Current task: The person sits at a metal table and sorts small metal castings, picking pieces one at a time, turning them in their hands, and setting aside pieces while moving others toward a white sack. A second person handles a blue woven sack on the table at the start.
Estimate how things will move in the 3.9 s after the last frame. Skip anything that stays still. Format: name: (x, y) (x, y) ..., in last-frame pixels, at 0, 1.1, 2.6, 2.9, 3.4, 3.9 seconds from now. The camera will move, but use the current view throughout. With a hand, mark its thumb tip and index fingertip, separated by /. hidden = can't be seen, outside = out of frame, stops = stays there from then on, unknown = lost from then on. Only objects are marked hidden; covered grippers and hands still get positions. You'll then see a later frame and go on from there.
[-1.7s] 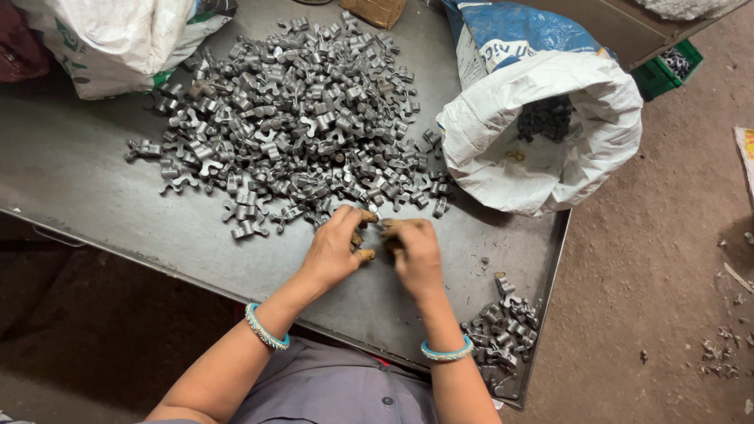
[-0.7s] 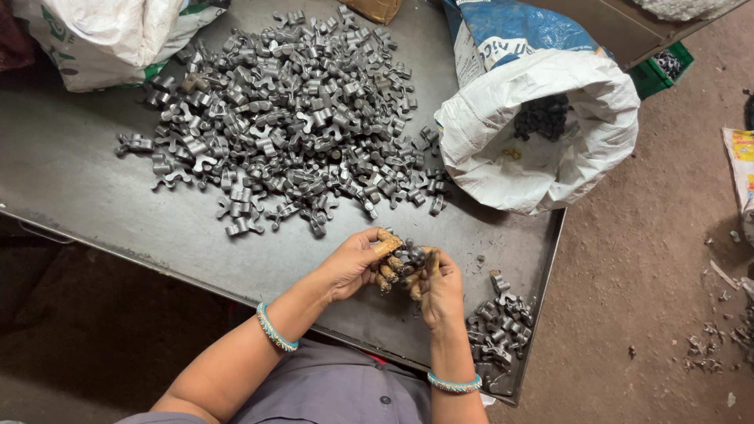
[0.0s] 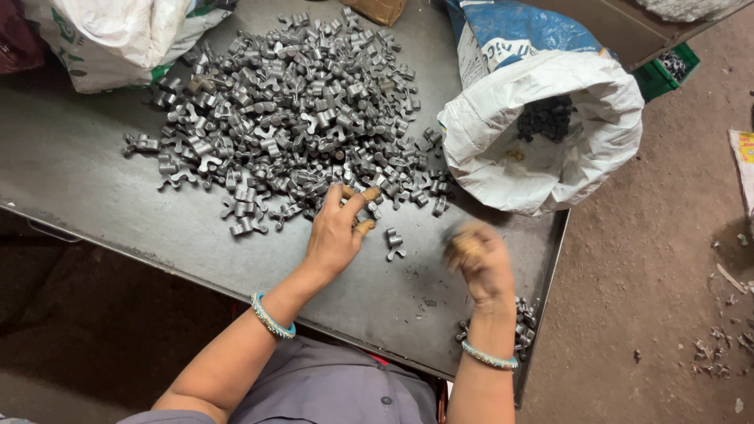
small metal casting: (370, 210) (396, 248) (561, 365) (550, 408) hidden hidden
small metal casting: (395, 244) (513, 192) hidden hidden hidden hidden
handful of metal castings: hidden hidden (242, 200) (236, 209) (324, 231) (382, 245)
left hand: (371, 226)/(373, 198) (384, 238)/(382, 234) (263, 241)/(232, 170) (242, 244)/(204, 159) (318, 256)/(307, 204) (372, 262)/(375, 226)
right hand: (449, 245)/(453, 232) (491, 224)/(499, 214) (574, 365)/(580, 361) (565, 394)/(574, 396) (409, 258)/(420, 238) (420, 289)/(429, 261)

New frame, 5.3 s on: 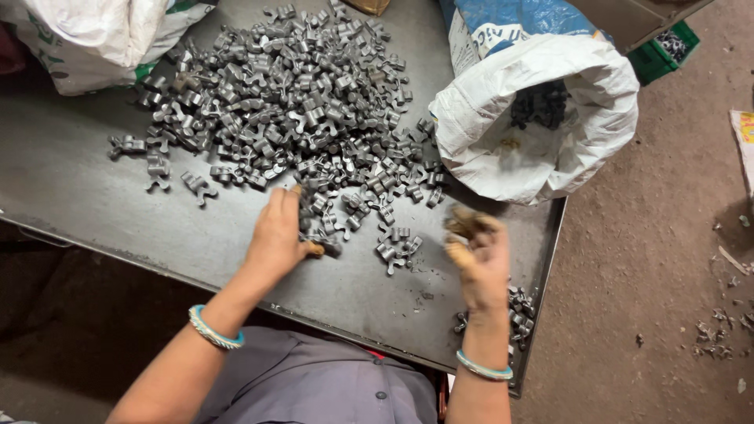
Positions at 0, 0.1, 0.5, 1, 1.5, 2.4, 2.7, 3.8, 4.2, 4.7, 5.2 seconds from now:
handful of metal castings: (330, 221) (342, 222) (366, 227) (364, 228) hidden hidden hidden hidden hidden hidden hidden
small metal casting: (404, 244) (410, 243) (429, 276) (447, 233) hidden hidden hidden hidden hidden hidden hidden
small bunch of metal castings: hidden hidden hidden hidden hidden (371, 251) (426, 263) hidden hidden hidden hidden
small metal casting: hidden hidden hidden hidden hidden hidden hidden (372, 247) (398, 262) (428, 206) hidden
left hand: (315, 249)/(298, 186) (327, 247)/(312, 188) (348, 246)/(344, 191) (348, 257)/(343, 202) (391, 256)/(393, 222) (356, 260)/(356, 231) (390, 272)/(388, 243) (353, 236)/(346, 214) (382, 259)/(384, 223) (370, 241)/(363, 195) (372, 243)/(368, 210)
right hand: (451, 253)/(466, 225) (417, 261)/(423, 232) (428, 284)/(441, 272) (444, 242)/(455, 224) (427, 263)/(435, 247) (385, 263)/(393, 246) (439, 273)/(445, 247) (376, 265)/(392, 239) (409, 264)/(410, 253) (422, 206)/(431, 185) (413, 239)/(425, 230)

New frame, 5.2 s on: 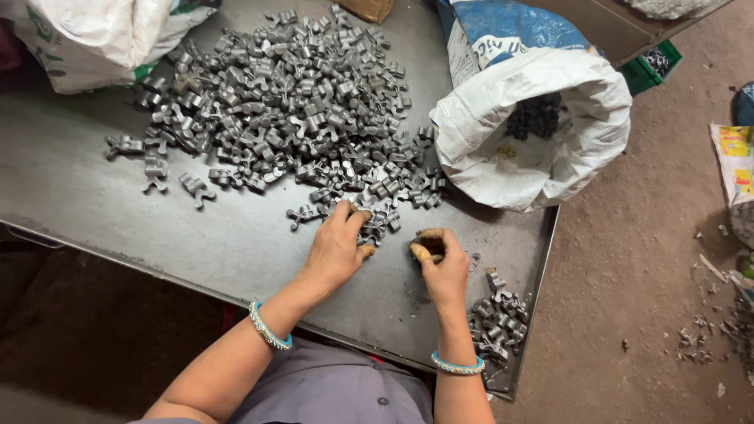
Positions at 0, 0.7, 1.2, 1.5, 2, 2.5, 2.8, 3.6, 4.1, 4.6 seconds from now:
small metal casting: hidden (385, 242) (408, 264) (431, 293) hidden hidden hidden hidden hidden hidden
small bunch of metal castings: hidden hidden hidden hidden (379, 242) (403, 251) (419, 268) (466, 199) hidden hidden
small metal casting: hidden hidden hidden hidden hidden hidden hidden (397, 238) (391, 248) (409, 265)
left hand: (369, 248)/(365, 214) (391, 258)/(384, 228) (387, 257)/(392, 256) (399, 281)/(397, 268) (343, 264)/(340, 230) (368, 260)/(364, 239) (398, 281)/(396, 251) (393, 276)/(377, 254) (387, 264)/(379, 242) (388, 277)/(394, 241)
right hand: (410, 244)/(421, 236) (426, 254)/(440, 244) (405, 288)/(430, 265) (441, 302)/(455, 288) (435, 282)/(453, 262) (403, 269)/(419, 245) (428, 283)/(439, 257) (460, 218)/(470, 207) (427, 279)/(441, 255) (421, 279)/(437, 263)

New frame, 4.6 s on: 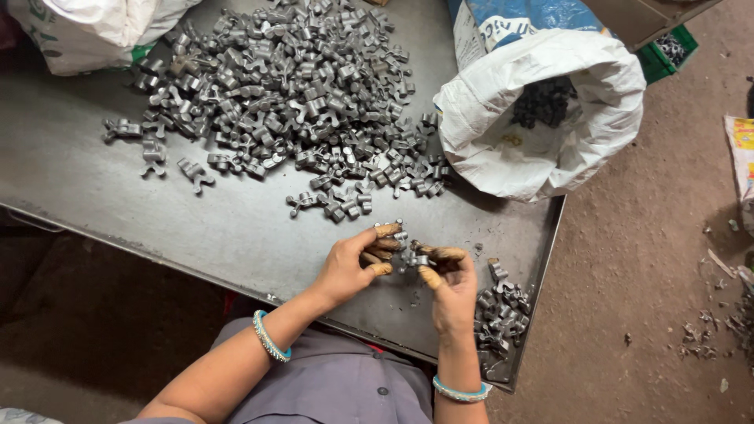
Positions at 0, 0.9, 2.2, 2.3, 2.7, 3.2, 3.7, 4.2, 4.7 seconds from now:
small metal casting: (410, 254) (399, 267) hidden hidden hidden hidden hidden hidden hidden
small metal casting: hidden (393, 235) (414, 268) (414, 274) hidden hidden hidden hidden hidden
small metal casting: hidden hidden (392, 245) (399, 244) (392, 242) (402, 252) (457, 202) hidden hidden
small bunch of metal castings: hidden hidden hidden hidden hidden hidden hidden (388, 233) (418, 262)
left hand: (388, 267)/(395, 230) (386, 264)/(382, 249) (382, 266)/(385, 236) (386, 271)/(389, 238) (369, 246)/(372, 219) (390, 250)/(393, 234) (319, 222)/(312, 177) (337, 237)/(334, 192) (372, 247)/(370, 210)
right hand: (422, 269)/(438, 253) (411, 270)/(413, 261) (428, 271)/(427, 256) (431, 266)/(430, 250) (398, 253)/(405, 232) (419, 256)/(409, 249) (450, 205)/(456, 184) (387, 247)/(389, 228) (426, 274)/(436, 259)

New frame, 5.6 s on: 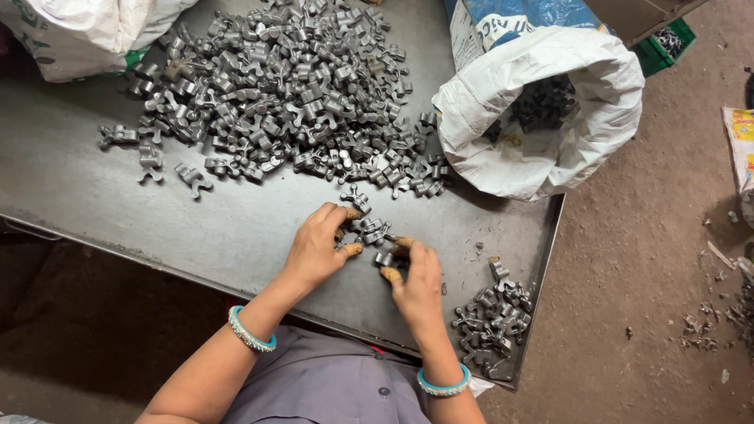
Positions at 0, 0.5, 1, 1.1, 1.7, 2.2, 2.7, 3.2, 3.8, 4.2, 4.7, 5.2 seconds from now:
small metal casting: (384, 258) (392, 260) (395, 263) (395, 263) (362, 199) outside hidden hidden hidden hidden hidden hidden
small bunch of metal castings: (372, 230) (372, 230) (372, 230) (372, 230) (374, 233) (364, 239) (370, 239) (405, 257) (442, 252) hidden hidden hidden
small metal casting: hidden hidden hidden hidden hidden hidden hidden hidden (392, 236) (392, 241) (411, 262) (412, 269)
left hand: (357, 248)/(354, 218) (378, 254)/(373, 239) (379, 250)/(381, 252) (378, 250)/(381, 251) (360, 183)/(353, 180) outside outside (389, 250)/(396, 225) (363, 228)/(364, 193) (363, 231)/(365, 173) (395, 271)/(392, 246) (383, 267)/(373, 250)
right hand: (388, 270)/(405, 242) (398, 272)/(413, 250) (397, 284)/(420, 250) (399, 285)/(419, 253) (374, 255)/(395, 219) (365, 256)/(367, 225) (371, 247)/(381, 237) (416, 268)/(423, 253) (442, 240)/(440, 224) (398, 251)/(393, 235) (429, 267)/(430, 250) (424, 250)/(429, 244)

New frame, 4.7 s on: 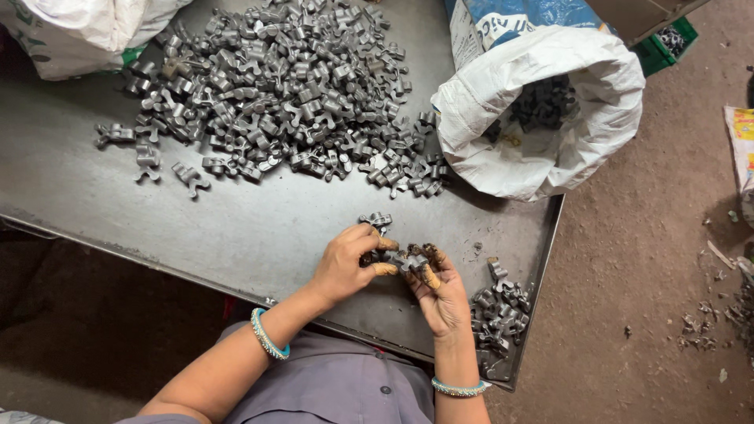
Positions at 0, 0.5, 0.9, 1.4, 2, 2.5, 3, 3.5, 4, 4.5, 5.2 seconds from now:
small bunch of metal castings: (376, 223) (376, 223) (378, 230) (413, 270) hidden hidden hidden hidden hidden hidden hidden
small metal casting: hidden hidden hidden (383, 227) (387, 251) (405, 258) (403, 261) (458, 268) (559, 383) hidden hidden
small metal casting: hidden hidden hidden hidden hidden hidden hidden hidden hidden (416, 180) (402, 259)
left hand: (393, 271)/(390, 246) (382, 267)/(372, 250) (360, 228)/(364, 202) (378, 244)/(384, 223) (363, 246)/(370, 221) (390, 259)/(397, 243) (388, 259)/(394, 239) (396, 250)/(399, 212) (367, 175)/(381, 153) (363, 182)/(378, 156) (382, 235)/(397, 209)
right hand: (428, 266)/(429, 250) (423, 250)/(427, 243) (376, 252)/(394, 234) (426, 268)/(417, 258) (396, 260)/(405, 243) (421, 265)/(417, 255) (413, 273)/(423, 257) (468, 284)/(480, 278) (574, 377)/(587, 384) (406, 198)/(414, 172) (402, 274)/(420, 260)

